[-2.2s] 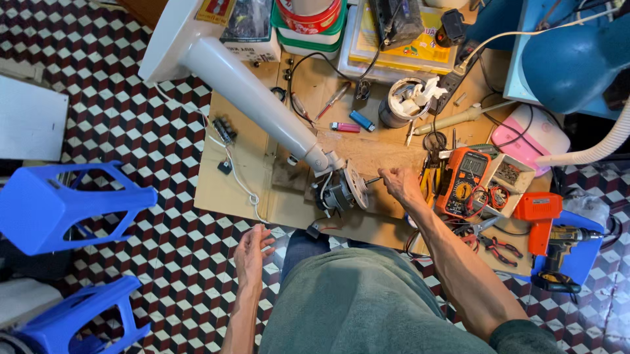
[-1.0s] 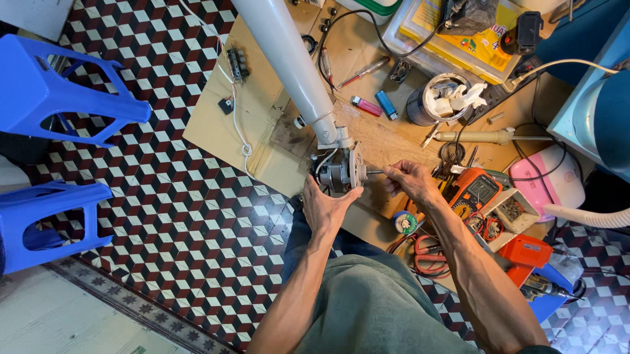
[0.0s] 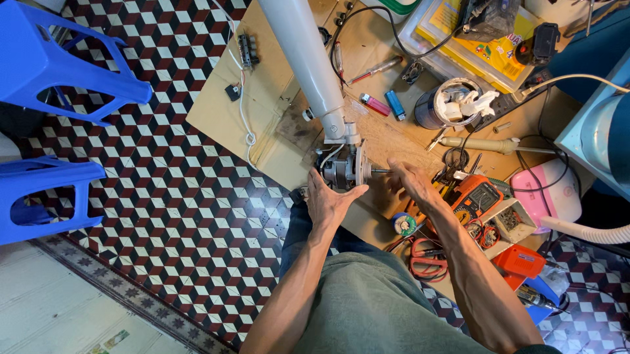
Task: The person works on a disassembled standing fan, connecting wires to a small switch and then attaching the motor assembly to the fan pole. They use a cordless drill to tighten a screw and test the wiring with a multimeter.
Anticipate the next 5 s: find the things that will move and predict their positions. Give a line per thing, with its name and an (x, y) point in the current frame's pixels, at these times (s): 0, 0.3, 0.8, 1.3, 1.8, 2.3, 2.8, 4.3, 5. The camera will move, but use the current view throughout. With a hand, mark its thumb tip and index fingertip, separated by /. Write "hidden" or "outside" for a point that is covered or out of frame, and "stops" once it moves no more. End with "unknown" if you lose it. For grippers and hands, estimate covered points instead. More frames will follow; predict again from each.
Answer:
left hand: (365, 188)/(309, 169) (365, 189)/(308, 169) (366, 189)/(309, 170) (365, 190)/(309, 171) (366, 189)/(310, 170) (366, 190)/(309, 170) (367, 190)/(309, 170) (365, 190)/(308, 170) (350, 194)/(300, 175)

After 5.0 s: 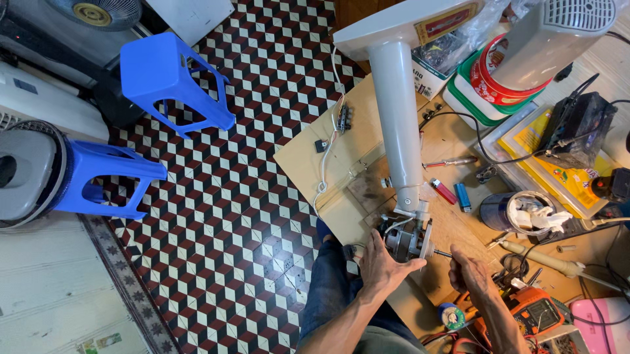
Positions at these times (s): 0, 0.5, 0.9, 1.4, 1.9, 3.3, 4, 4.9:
white power cord with plug: (322, 187) (322, 187) (322, 187) (322, 187) (322, 187) (322, 187) (322, 187) (288, 224)
metal fan motor shaft: (443, 254) (454, 246) stops
left hand: (422, 263)/(371, 230) (329, 163)/(320, 162) (335, 142)/(325, 136) (349, 98)/(341, 95) (360, 89)/(342, 96) (358, 97)/(343, 103) (308, 217)/(307, 217) (298, 205)/(298, 216)
right hand: (455, 247)/(454, 268) (493, 281)/(464, 296) (422, 286)/(393, 300) (388, 301)/(379, 311) (375, 306)/(369, 316) (363, 311)/(356, 321) (368, 322)/(355, 338) (290, 251)/(307, 229)

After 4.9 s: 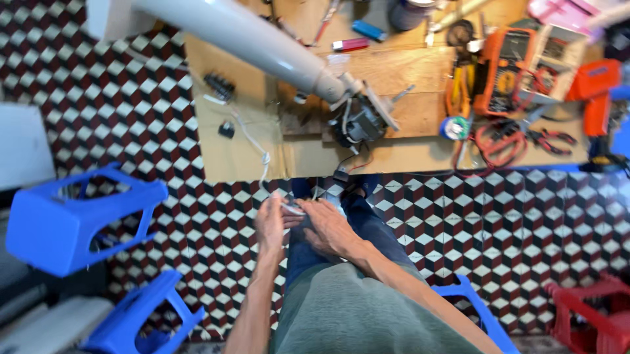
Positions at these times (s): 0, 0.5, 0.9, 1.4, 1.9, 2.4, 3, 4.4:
white power cord with plug: (287, 207) (296, 193) (304, 221) (307, 234) (395, 196) (452, 137) (461, 100) (499, 106)
blue solder wire spool: (455, 128) (455, 128) (455, 128) (455, 128) (455, 128) (475, 91) (455, 90) (455, 90)
left hand: (273, 193)/(284, 199) (216, 151)/(230, 156) (232, 169)/(248, 170) (403, 259)/(409, 233) (352, 209)/(359, 206) (338, 168)/(341, 187) (506, 151)/(480, 136) (474, 155)/(459, 154)
right hand: (306, 232)/(299, 203) (362, 241)/(367, 240) (377, 274)/(379, 264) (357, 293)/(366, 283) (453, 165)/(471, 159) (509, 137)/(491, 129) (515, 102)/(492, 109) outside

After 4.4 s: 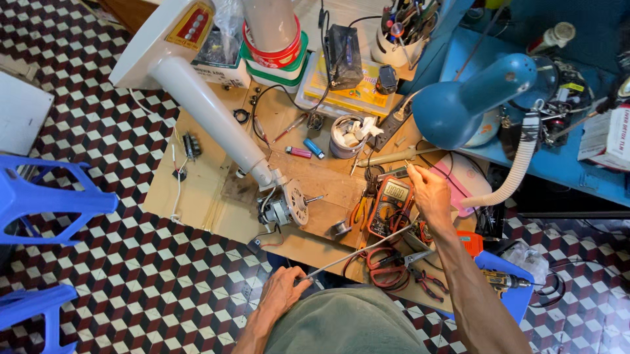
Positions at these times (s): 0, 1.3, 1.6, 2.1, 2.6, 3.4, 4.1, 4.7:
white power cord with plug: (359, 252) (367, 211) (367, 210) (368, 212) (368, 210) (369, 210) (363, 206) (368, 204)
left hand: (309, 283)/(302, 279) (309, 199)/(315, 197) (309, 197)/(314, 196) (312, 193)/(316, 198) (313, 191)/(319, 198) (311, 194)/(317, 195) stops
right hand: (412, 169)/(413, 168) (379, 139)/(386, 140) (379, 139)/(385, 140) (381, 140)/(387, 142) (380, 141)/(387, 142) (381, 142)/(389, 142) (371, 144)/(378, 137) (374, 144)/(380, 138)

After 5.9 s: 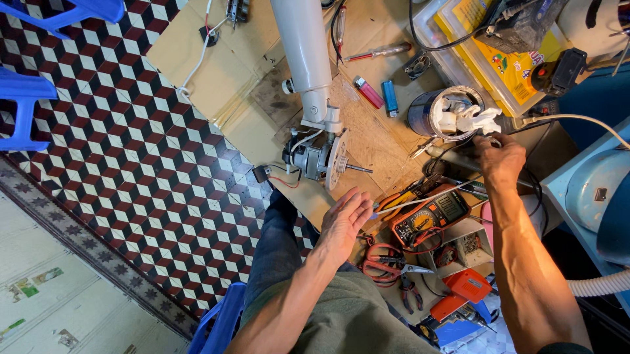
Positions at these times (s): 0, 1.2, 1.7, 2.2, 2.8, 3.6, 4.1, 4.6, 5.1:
white power cord with plug: (413, 203) (417, 202) (416, 201) (420, 202) (361, 238) (342, 249) (342, 249) (359, 239) (380, 248)
left hand: (355, 196)/(357, 189) (365, 204)/(370, 198) (368, 207)/(374, 202) (361, 212)/(366, 207) (326, 226)/(334, 220) (290, 234)/(300, 226) (294, 231)/(304, 223) (266, 224)/(275, 215) (262, 235)/(273, 226)
right hand: (478, 138)/(489, 137) (472, 142)/(491, 137) (469, 138)/(486, 137) (483, 138)/(493, 145) (384, 206)/(382, 197) (358, 167)/(362, 187) (353, 172)/(357, 179) (357, 233)/(360, 242) (371, 235)/(366, 239)

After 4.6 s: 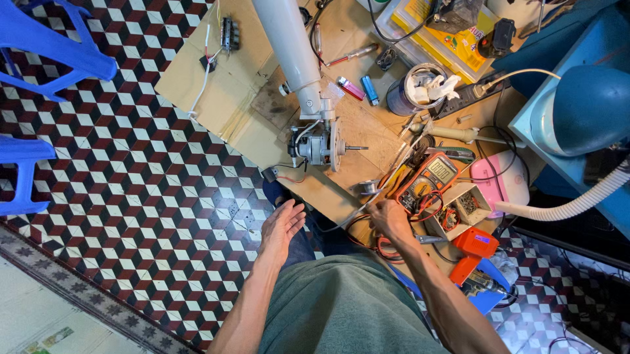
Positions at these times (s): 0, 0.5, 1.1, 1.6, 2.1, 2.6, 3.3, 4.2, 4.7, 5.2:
white power cord with plug: (374, 200) (393, 199) (334, 268) (260, 280) (194, 324) (167, 300) outside (33, 3) (160, 23) (182, 6)
left hand: (289, 205)/(294, 201) (289, 212)/(295, 208) (315, 247)/(317, 243) (257, 283)/(252, 280) (143, 280)/(147, 269) (104, 263)/(120, 247) outside outside (113, 1)/outside (200, 61)/(199, 65)
right hand: (370, 203)/(373, 213) (382, 200)/(378, 207) (369, 267)/(361, 267) (289, 268)/(287, 259) (243, 288)/(258, 302) (199, 289)/(209, 279) (144, 205)/(162, 193) (203, 103)/(211, 115) (204, 125)/(212, 135) (194, 80)/(203, 80)

